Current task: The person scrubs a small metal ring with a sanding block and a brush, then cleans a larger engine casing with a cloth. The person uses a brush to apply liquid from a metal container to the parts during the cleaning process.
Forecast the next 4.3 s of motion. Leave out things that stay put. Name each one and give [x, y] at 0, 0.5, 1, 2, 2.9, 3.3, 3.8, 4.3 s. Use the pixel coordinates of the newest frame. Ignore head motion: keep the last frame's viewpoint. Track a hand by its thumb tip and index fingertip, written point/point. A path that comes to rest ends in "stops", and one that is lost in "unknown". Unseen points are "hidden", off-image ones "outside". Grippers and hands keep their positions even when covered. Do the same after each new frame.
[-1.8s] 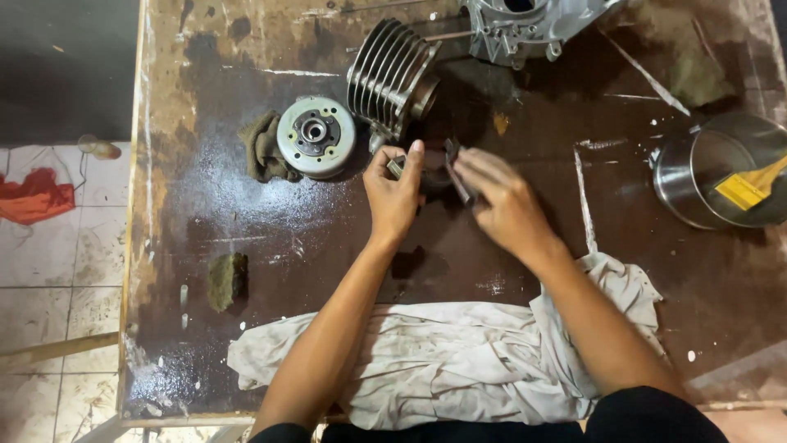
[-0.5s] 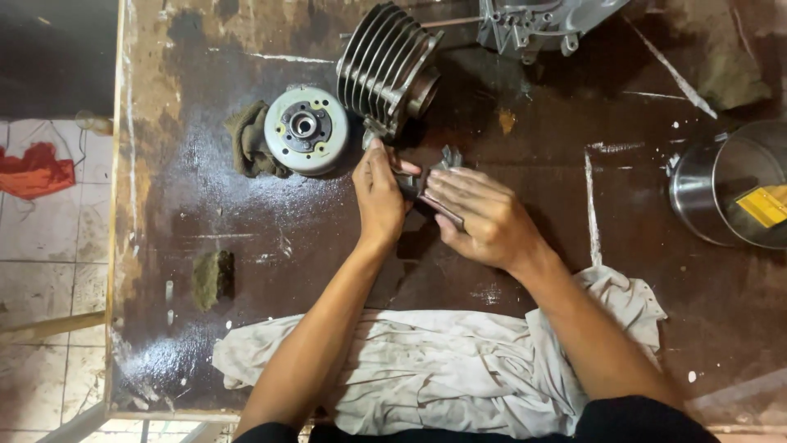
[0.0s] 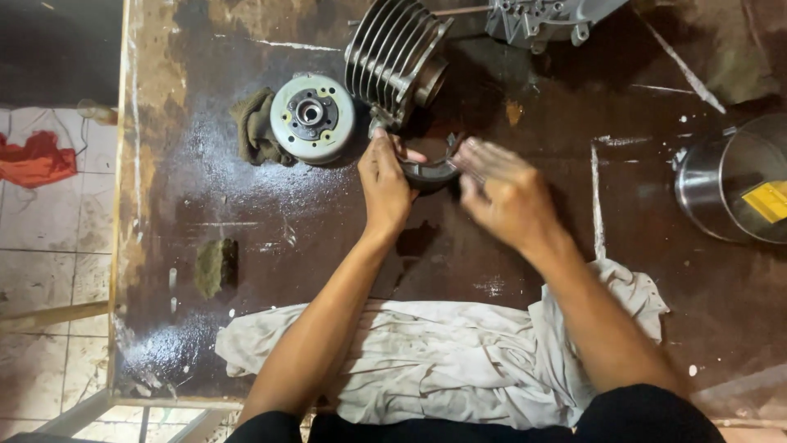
dark reddish sanding block: [467, 172] [447, 189] [465, 169] [470, 169] [410, 191] [459, 158] [424, 188] [451, 173]
left hand: [379, 133]/[403, 155] [380, 134]/[403, 157] [382, 135]/[405, 157] [376, 134]/[400, 155] [373, 139]/[396, 158] [363, 138]/[387, 155] [365, 135]/[389, 152] [370, 134]/[394, 152]
right hand: [467, 180]/[460, 166] [446, 199]/[441, 179] [449, 180]/[444, 164] [467, 190]/[458, 172] [434, 212]/[423, 179] [447, 197]/[439, 165] [449, 197]/[443, 163] [459, 194]/[460, 166]

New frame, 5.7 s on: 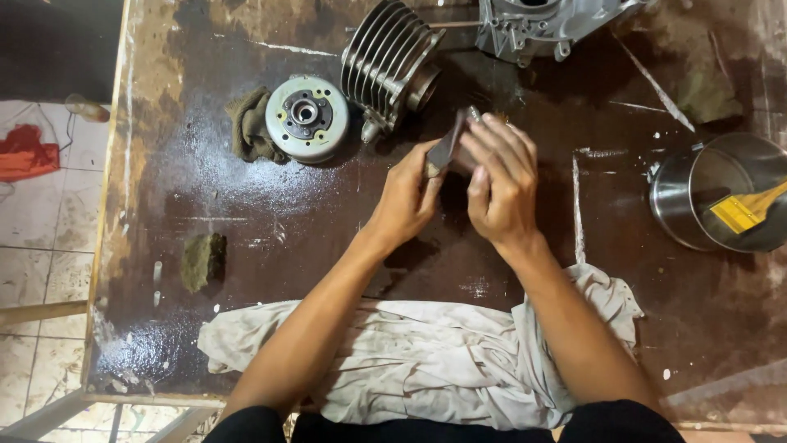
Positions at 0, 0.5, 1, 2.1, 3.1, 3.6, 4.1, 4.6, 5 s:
curved metal brake shoe: [441, 153] [422, 159] [440, 153] [438, 158] [433, 143] [435, 142] [416, 138] [424, 150] [450, 142]
dark reddish sanding block: [462, 139] [429, 135] [463, 126] [462, 130] [467, 116] [463, 121] [420, 133] [434, 136] [480, 116]
left hand: [441, 172]/[444, 140] [439, 175]/[442, 148] [437, 175]/[439, 149] [419, 168]/[424, 151] [420, 156]/[416, 146] [425, 156]/[418, 145] [425, 160]/[421, 143] [430, 163]/[426, 145] [434, 163]/[429, 146]
right hand: [468, 169]/[457, 142] [437, 182]/[426, 154] [460, 157]/[470, 120] [460, 149]/[460, 121] [472, 141]/[471, 120] [467, 147]/[464, 117] [444, 162]/[440, 133] [453, 164]/[451, 133] [488, 145]/[489, 113]

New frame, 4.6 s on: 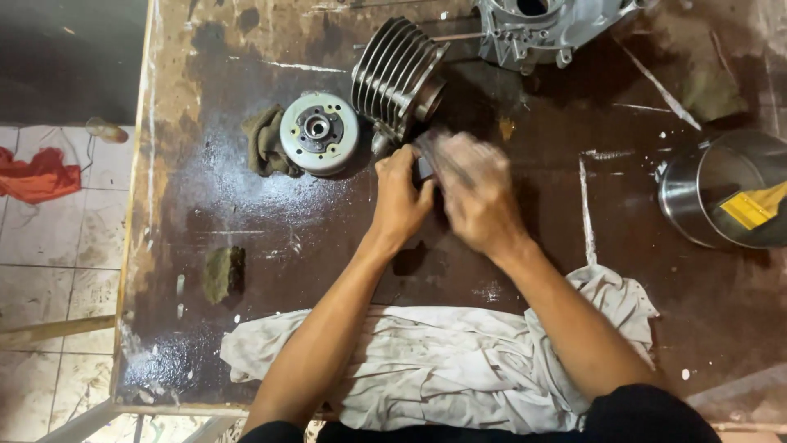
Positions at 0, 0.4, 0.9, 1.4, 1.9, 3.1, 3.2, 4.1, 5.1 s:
curved metal brake shoe: [425, 164] [451, 155] [456, 150] [451, 157] [441, 149] [377, 234] [369, 217] [295, 94] [295, 94]
dark reddish sanding block: [435, 150] [479, 129] [493, 131] [482, 132] [543, 108] hidden hidden [720, 162] [729, 148]
silver engine casing with long studs: [544, 15] [544, 15] [544, 15] [544, 15] [544, 15] [544, 15] [544, 15] [544, 15] [577, 13]
left hand: [432, 176]/[428, 158] [437, 176]/[430, 160] [438, 174]/[427, 156] [439, 175]/[429, 155] [437, 170]/[422, 153] [359, 243]/[361, 212] [358, 235]/[349, 204] outside [548, 75]/[568, 57]
right hand: [455, 176]/[451, 146] [488, 156]/[487, 126] [492, 155]/[488, 127] [477, 160]/[483, 137] [542, 127]/[534, 116] outside/[780, 132] unknown

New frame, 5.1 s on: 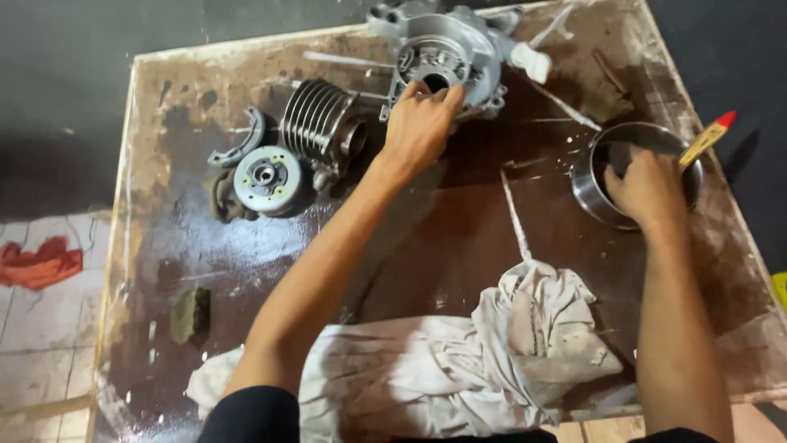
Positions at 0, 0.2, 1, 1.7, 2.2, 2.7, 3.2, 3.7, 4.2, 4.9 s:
dark reddish sanding block: [620, 158] [618, 160] [609, 172] [610, 165] [628, 159] [653, 157] [471, 182] [449, 169] [483, 138] [478, 162]
silver engine casing with long studs: [448, 64] [460, 104] [407, 190] [416, 209] [414, 192] [411, 185] [397, 162] [376, 142] [389, 120] [411, 131]
left hand: [444, 112]/[454, 96] [425, 157]/[433, 148] [411, 286]/[302, 220] [336, 227]/[337, 177] [334, 159]/[333, 155] [329, 141]/[335, 140] [320, 126]/[329, 113] [301, 156]/[313, 160] [342, 175]/[342, 179] [368, 188]/[356, 192]
right hand: [604, 171]/[625, 164] [604, 171]/[624, 162] [598, 183]/[608, 175] [598, 174]/[608, 162] [616, 163]/[626, 158] [640, 159]/[642, 161] [472, 187]/[476, 182] [445, 181]/[458, 176] [509, 154]/[506, 138] [635, 161]/[642, 163]

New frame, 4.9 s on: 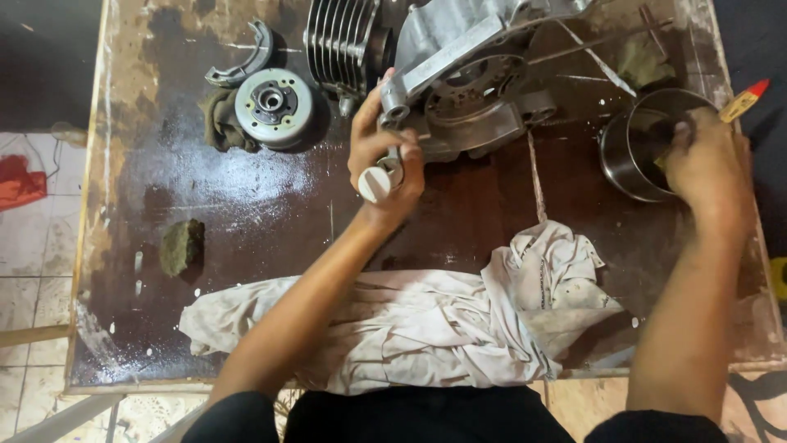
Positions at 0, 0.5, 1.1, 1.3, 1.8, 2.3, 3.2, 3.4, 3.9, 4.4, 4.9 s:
dark reddish sanding block: [528, 113] [522, 132] [632, 161] [660, 168] [510, 80] hidden hidden hidden hidden hidden hidden
silver engine casing with long studs: [470, 66] [482, 90] [476, 61] [478, 61] [478, 49] [486, 52] [475, 63] stops
left hand: [410, 132]/[398, 136] [425, 151]/[398, 101] [422, 110]/[406, 72] [423, 111]/[407, 72] [425, 110]/[406, 69] [428, 110]/[409, 66] [427, 117]/[409, 79] [430, 119]/[410, 78] [431, 121]/[413, 81] stops
right hand: [685, 127]/[690, 130] [524, 174]/[515, 136] [656, 148]/[659, 137] [665, 173]/[671, 157] [522, 136]/[519, 114] [461, 154]/[463, 116] [466, 157]/[471, 126] [461, 163]/[465, 129] [485, 163]/[486, 128] [482, 158]/[484, 123] [488, 156]/[499, 119]

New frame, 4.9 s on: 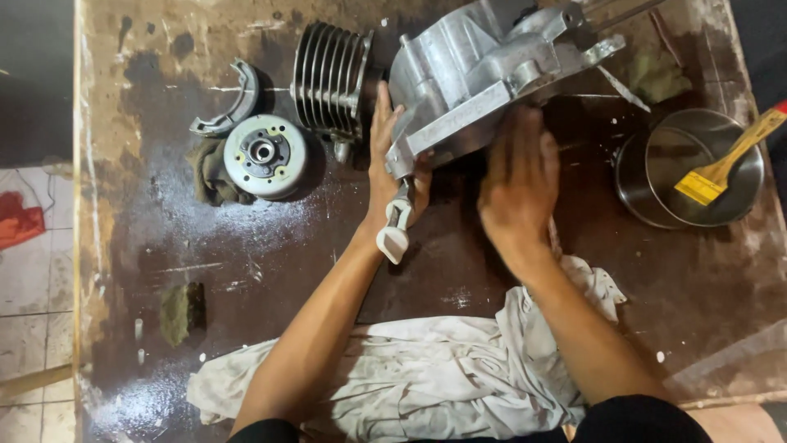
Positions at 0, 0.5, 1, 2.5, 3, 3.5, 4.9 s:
left hand: [422, 150]/[402, 109] [423, 148]/[396, 107] [421, 147]/[399, 107] [429, 165]/[398, 107] [434, 185]/[398, 107] [430, 181]/[399, 107] [428, 181]/[403, 108]
right hand: [492, 171]/[502, 130] [489, 171]/[498, 125] [455, 192]/[451, 153] [453, 179]/[453, 159] [432, 181]/[427, 156] [439, 182]/[433, 151] [448, 162]/[449, 148]

